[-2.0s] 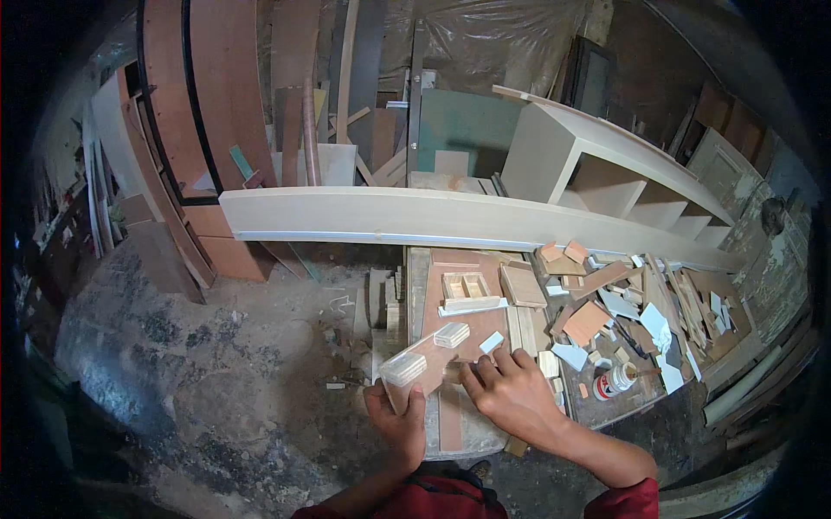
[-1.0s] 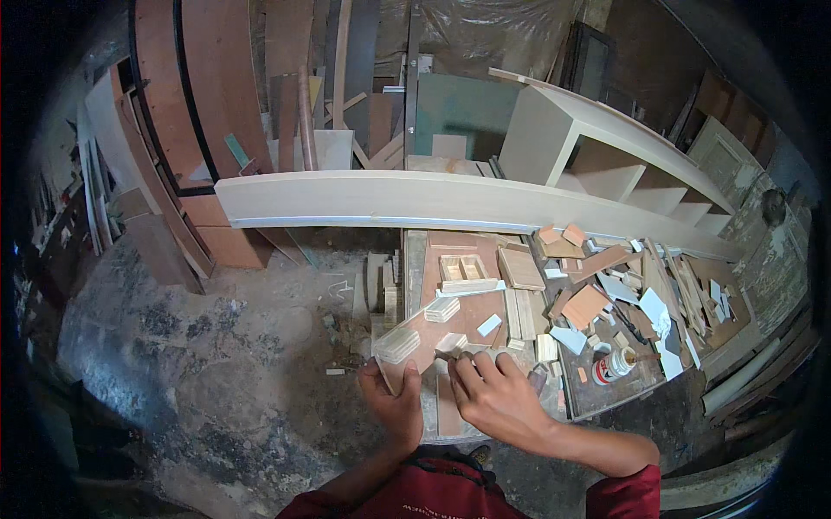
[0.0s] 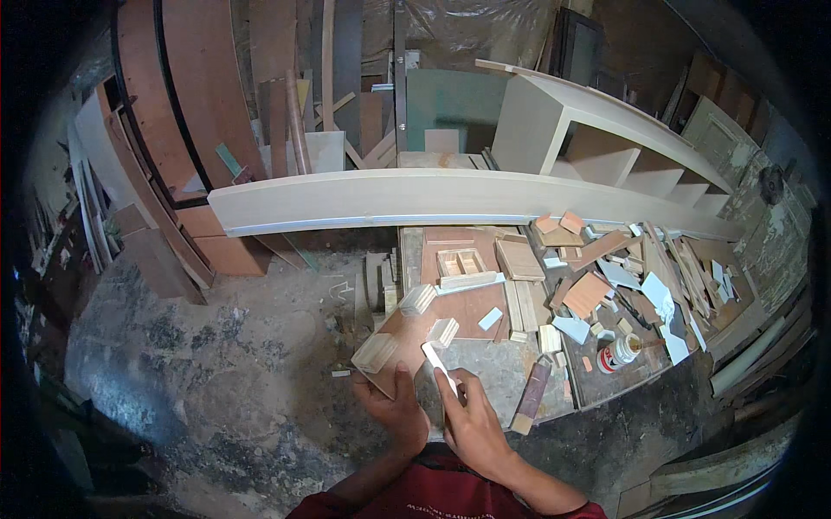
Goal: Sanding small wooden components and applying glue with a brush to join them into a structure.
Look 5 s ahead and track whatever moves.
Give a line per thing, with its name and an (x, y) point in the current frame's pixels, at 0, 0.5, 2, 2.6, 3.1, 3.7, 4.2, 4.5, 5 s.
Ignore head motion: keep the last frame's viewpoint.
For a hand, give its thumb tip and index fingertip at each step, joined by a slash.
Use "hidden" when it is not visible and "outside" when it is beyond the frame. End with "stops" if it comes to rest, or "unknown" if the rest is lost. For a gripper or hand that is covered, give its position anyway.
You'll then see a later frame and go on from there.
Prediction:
plywood plate with glued blocks: (404, 341) (401, 343) (425, 338) (485, 334) (542, 335) (549, 342) (547, 337) (544, 337) (536, 336)
thin pale sanding stick: (439, 367) (434, 372) (460, 370) (534, 369) (595, 353) (588, 353) (588, 352) (588, 352) (582, 339)
left hand: (399, 367)/(370, 361) (398, 371)/(370, 366) (422, 369)/(393, 361) (484, 356)/(455, 355) (538, 350)/(520, 340) (546, 360)/(534, 348) (545, 358)/(530, 345) (542, 357)/(528, 344) (534, 356)/(518, 343)
right hand: (453, 417)/(440, 373) (442, 420)/(436, 378) (464, 418)/(462, 379) (544, 407)/(540, 379) (614, 377)/(609, 356) (595, 379)/(599, 358) (595, 372)/(597, 354) (596, 368)/(597, 352) (589, 367)/(592, 343)

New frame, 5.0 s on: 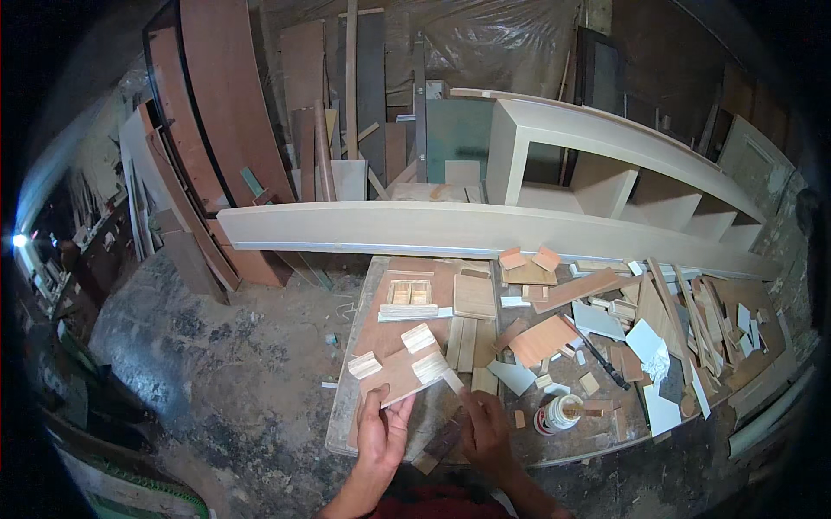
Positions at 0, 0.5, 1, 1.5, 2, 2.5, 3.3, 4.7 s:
plywood plate with glued blocks: (399, 370) (398, 373) (394, 370) (391, 369) (391, 371) (390, 370) (388, 372) (319, 351)
thin pale sanding stick: (457, 387) (456, 392) (450, 394) (450, 396) (450, 393) (450, 395) (445, 395) (361, 380)
left hand: (383, 388)/(383, 373) (384, 392)/(381, 375) (382, 394)/(375, 375) (378, 390)/(372, 373) (378, 391)/(371, 372) (379, 392)/(367, 371) (376, 394)/(363, 372) (302, 366)/(301, 352)
right hand: (467, 421)/(464, 394) (469, 421)/(466, 400) (462, 423)/(459, 399) (456, 422)/(454, 401) (456, 419)/(456, 396) (458, 422)/(455, 399) (456, 424)/(454, 400) (366, 411)/(361, 385)

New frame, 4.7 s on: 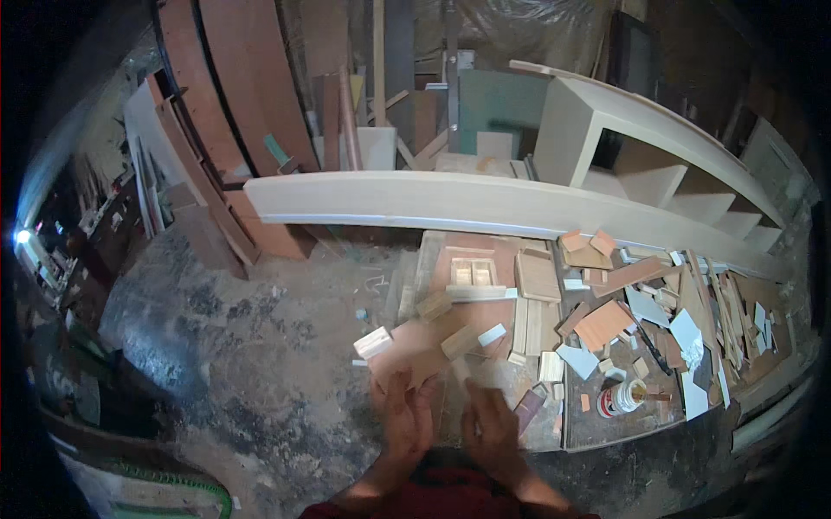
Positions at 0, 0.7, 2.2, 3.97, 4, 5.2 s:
plywood plate with glued blocks: (413, 349) (398, 336) (373, 325) (424, 334) (430, 334) (461, 398)
thin pale sanding stick: (465, 378) (450, 374) (400, 372) (482, 379) (490, 376) (525, 415)
left hand: (398, 370)/(386, 350) (382, 354)/(373, 334) (354, 341)/(346, 321) (404, 353)/(396, 332) (410, 354)/(401, 333) (455, 387)/(444, 390)
right hand: (471, 410)/(467, 384) (449, 407)/(451, 380) (409, 396)/(409, 372) (484, 405)/(491, 378) (490, 402)/(496, 375) (528, 426)/(525, 420)

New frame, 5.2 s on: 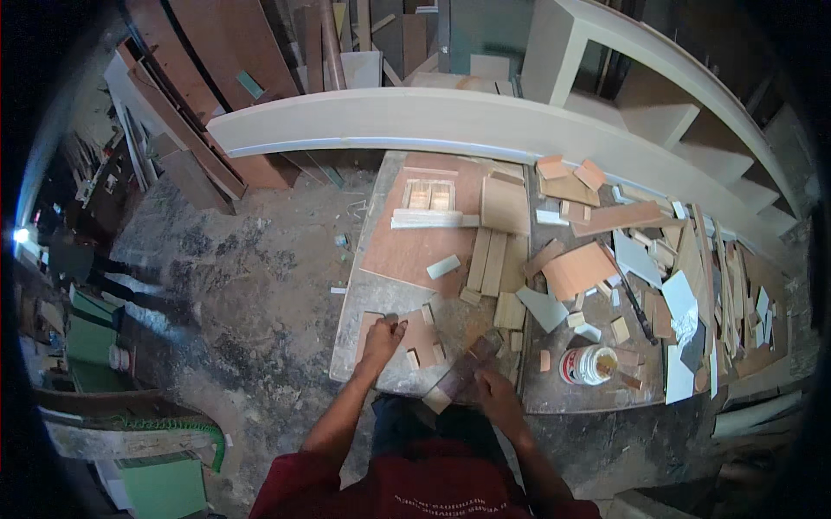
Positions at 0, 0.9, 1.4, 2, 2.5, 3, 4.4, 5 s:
thin pale sanding stick: (478, 367) (489, 373) (490, 386) (500, 385) (527, 363) (609, 336) stops
long wooden glue brush: (621, 375) (621, 375) (624, 373) (629, 372) (627, 370) (625, 375) (633, 365) (657, 386)
small pale wooden block: (575, 319) (575, 319) (575, 319) (575, 319) (575, 319) hidden (498, 383) (529, 373)
left hand: (407, 325)/(397, 327) (481, 370)/(488, 370) (489, 373)/(496, 368) (505, 382)/(506, 372) (531, 369)/(533, 353) (591, 313)/(600, 301) (499, 386)/(505, 368) (530, 383)/(532, 356)
right hand: (479, 381)/(478, 373) (508, 404)/(517, 385) (610, 378)/(617, 370) (612, 377)/(615, 370) (618, 376)/(619, 369) (613, 380)/(616, 372) (629, 367)/(627, 363) (660, 392)/(660, 387)

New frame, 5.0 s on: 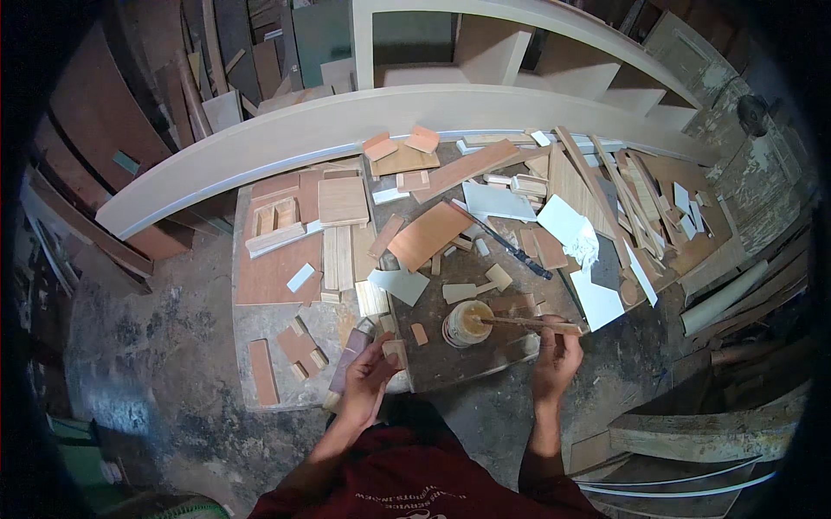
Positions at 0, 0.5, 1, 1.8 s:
long wooden glue brush: (530, 323) (563, 322) (342, 397) (198, 387)
small pale wooden block: (392, 352) (398, 339) (282, 343) (140, 350)
left hand: (392, 361)/(389, 335) (400, 354)/(396, 329) (301, 355)/(273, 339) (160, 356)/(138, 351)
right hand: (546, 327)/(547, 321) (604, 338)/(604, 327) (424, 473)/(449, 457) (241, 478)/(242, 467)

